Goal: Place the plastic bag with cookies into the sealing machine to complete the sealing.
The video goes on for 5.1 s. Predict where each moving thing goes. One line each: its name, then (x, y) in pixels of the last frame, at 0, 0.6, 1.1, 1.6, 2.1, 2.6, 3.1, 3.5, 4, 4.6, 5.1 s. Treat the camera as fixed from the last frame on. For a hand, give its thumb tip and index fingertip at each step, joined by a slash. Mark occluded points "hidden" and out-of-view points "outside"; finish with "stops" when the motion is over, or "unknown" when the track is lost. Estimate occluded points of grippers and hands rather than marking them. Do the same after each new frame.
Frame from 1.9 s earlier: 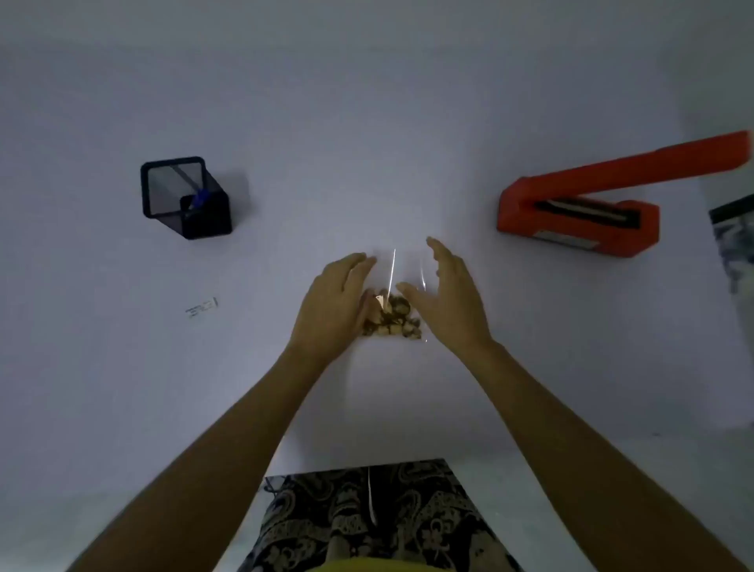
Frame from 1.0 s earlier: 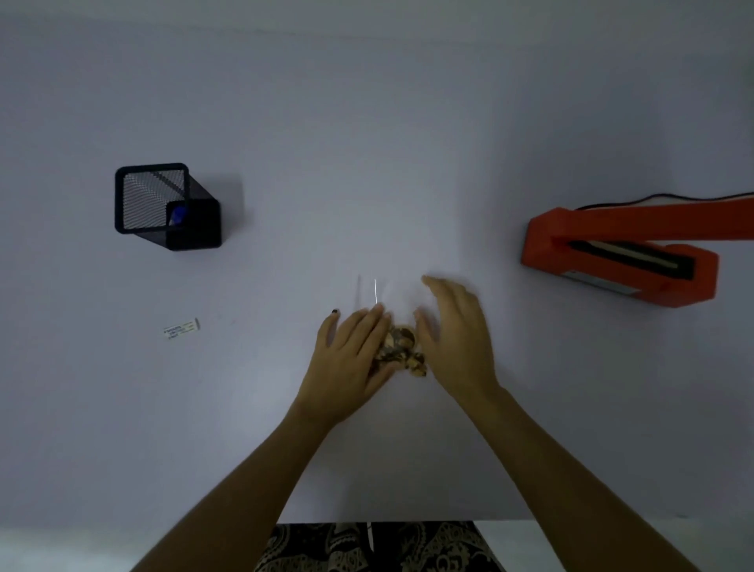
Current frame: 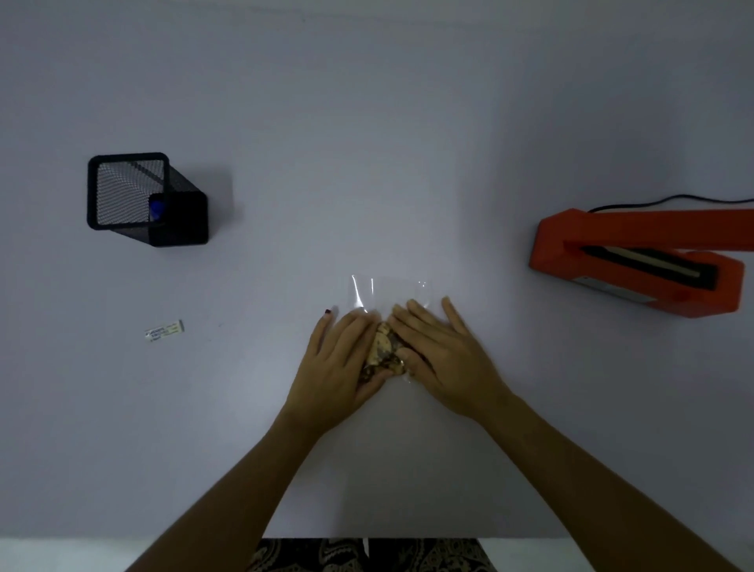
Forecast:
left hand: (389, 363)/(373, 319) (392, 370)/(374, 320) (392, 368)/(369, 317) (393, 368)/(368, 316) (392, 366)/(366, 316) (393, 365)/(367, 316) (393, 364)/(366, 317) (393, 363)/(366, 314) (394, 361)/(366, 314) (394, 362)/(365, 314) (371, 327)/(340, 289)
right hand: (403, 343)/(394, 317) (429, 343)/(422, 307) (446, 335)/(446, 298) (426, 328)/(428, 278) (396, 329)/(390, 280) (376, 307)/(361, 264) (359, 310)/(344, 272) (399, 316)/(389, 274) (429, 321)/(419, 285) (412, 296)/(433, 289) (429, 312)/(425, 302)

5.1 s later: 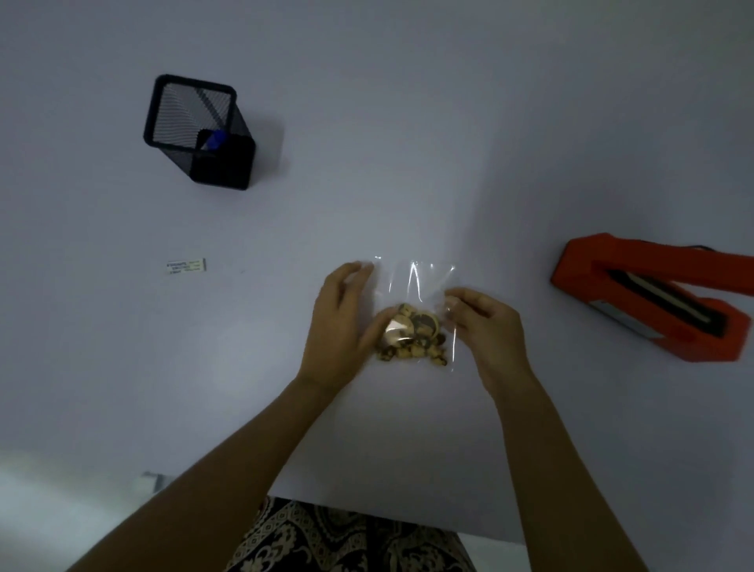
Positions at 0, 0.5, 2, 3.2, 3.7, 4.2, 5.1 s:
clear plastic bag of cookies: (413, 321) (466, 330) (655, 348) (647, 344) (650, 345) (648, 344) (636, 350)
red heat sealing machine: (650, 298) (650, 298) (650, 298) (650, 298) (650, 298) (651, 292) (601, 293)
left hand: (393, 306)/(370, 263) (443, 286)/(443, 290) (645, 302)/(639, 322) (646, 300)/(627, 324) (651, 297)/(624, 324) (639, 298)/(631, 322) (641, 299)/(613, 326)
right hand: (449, 305)/(446, 294) (514, 329)/(510, 323) (701, 336)/(695, 342) (688, 329)/(680, 333) outside outside outside

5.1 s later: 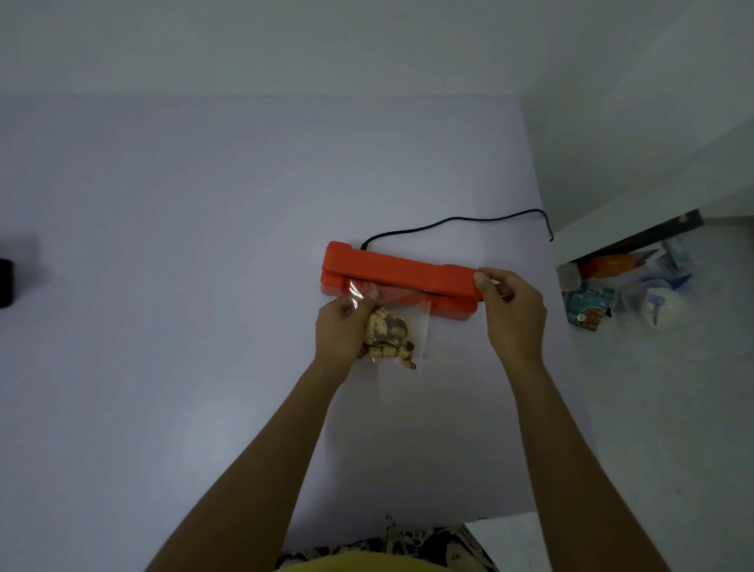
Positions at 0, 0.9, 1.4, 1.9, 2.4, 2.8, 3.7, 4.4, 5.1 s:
red heat sealing machine: (401, 281) (400, 281) (400, 281) (401, 280) (401, 280) (402, 281) (381, 275) (395, 277) (394, 277)
left hand: (373, 287)/(373, 314) (377, 318)/(375, 315) (377, 317)/(376, 315) (378, 317)/(376, 314) (377, 316)/(376, 314) (377, 317)/(375, 316) (377, 316)/(374, 318) (352, 288)/(346, 237) (356, 293)/(355, 262)
right hand: (482, 272)/(478, 270) (481, 274)/(501, 299) (480, 273)/(501, 298) (479, 272)/(501, 299) (479, 273)/(501, 300) (490, 264)/(485, 281) (444, 253)/(431, 246) (415, 309)/(410, 317) (427, 293)/(419, 305)

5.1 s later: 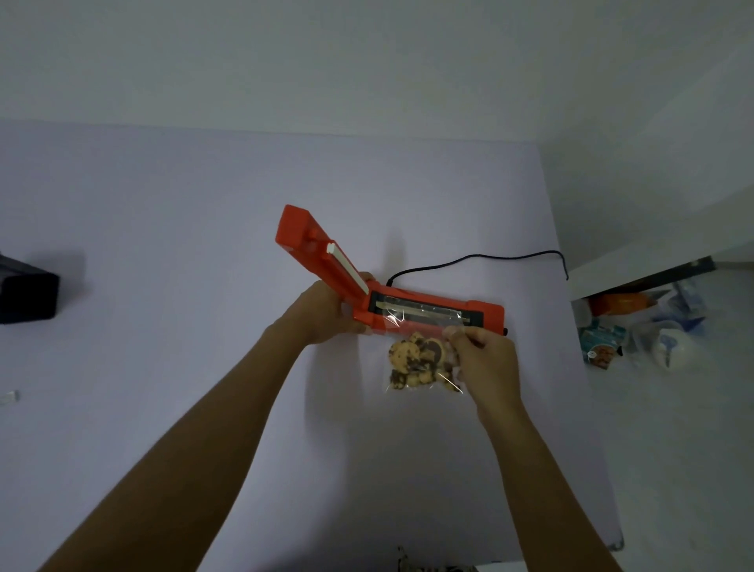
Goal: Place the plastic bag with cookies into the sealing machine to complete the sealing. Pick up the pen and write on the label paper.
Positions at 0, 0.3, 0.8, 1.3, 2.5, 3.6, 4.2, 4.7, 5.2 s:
clear plastic bag of cookies: (422, 354) (417, 352) (415, 352) (429, 345) (220, 399) (172, 394) (82, 422) stops
red heat sealing machine: (417, 310) (419, 310) (418, 306) (410, 301) (428, 292) stops
left hand: (382, 325)/(382, 294) (380, 326)/(381, 293) (383, 326)/(381, 297) (386, 325)/(383, 295) (205, 396)/(202, 403) (167, 423)/(176, 384) outside outside outside
right hand: (451, 329)/(442, 340) (449, 327)/(439, 339) (436, 322)/(428, 335) (459, 318)/(448, 323) (258, 374)/(255, 379) (197, 415)/(230, 370) outside outside outside

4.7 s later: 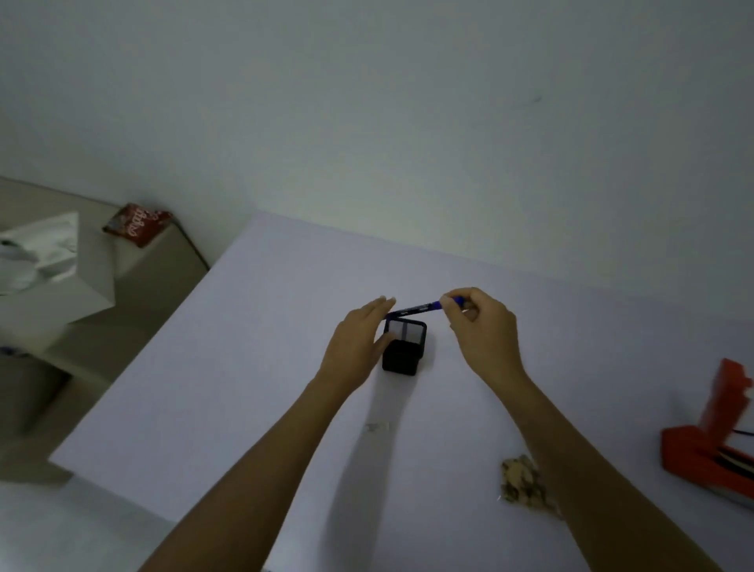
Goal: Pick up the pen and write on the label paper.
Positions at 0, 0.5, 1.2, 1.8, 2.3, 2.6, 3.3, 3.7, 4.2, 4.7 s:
blue marker pen: (426, 308) (426, 307) (502, 260) (373, 353) (382, 363) (372, 418) (372, 448) stops
small blue pen cap: hidden hidden hidden (319, 338) (312, 388) (311, 392) (307, 399) stops
left hand: (391, 330)/(391, 297) (397, 343)/(401, 356) (313, 332)/(313, 361) (328, 339)/(325, 334) (312, 387)/(307, 386) (327, 383)/(327, 373) (367, 426)/(371, 419) (368, 425)/(368, 422) (366, 428)/(366, 423) (366, 422)/(365, 424)
right hand: (448, 298)/(447, 300) (401, 301)/(395, 328) (491, 244)/(470, 266) (348, 339)/(348, 332) (356, 343)/(353, 342) (370, 388)/(358, 384) (370, 407)/(362, 427) (373, 410)/(368, 431) (372, 419)/(372, 439) (377, 429)/(367, 427)

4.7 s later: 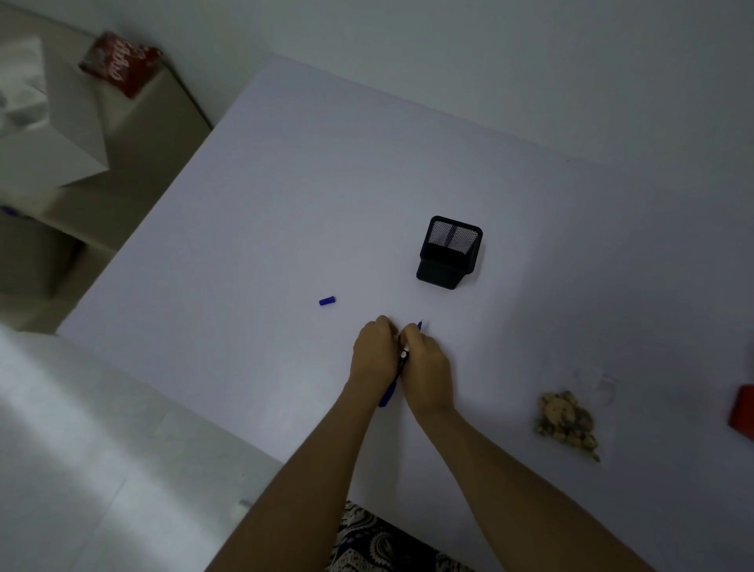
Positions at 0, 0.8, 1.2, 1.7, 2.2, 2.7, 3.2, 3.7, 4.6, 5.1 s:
blue marker pen: (401, 366) (402, 362) (402, 361) (406, 349) (418, 363) (452, 364) (444, 364) (434, 370) hidden hidden
small white paper label: hidden hidden hidden hidden (404, 328) (428, 342) (437, 340) hidden hidden hidden
left hand: (393, 334)/(391, 336) (397, 338)/(392, 327) (395, 334)/(394, 318) (399, 316)/(393, 288) (405, 336)/(404, 321) (416, 334)/(422, 335) (427, 336)/(426, 339) (419, 359)/(424, 344) stops
right hand: (406, 346)/(397, 346) (406, 336)/(397, 349) (407, 340)/(400, 343) (400, 316)/(392, 337) (414, 331)/(404, 346) (442, 345)/(454, 351) (446, 353)/(446, 353) (441, 356)/(438, 356) unknown

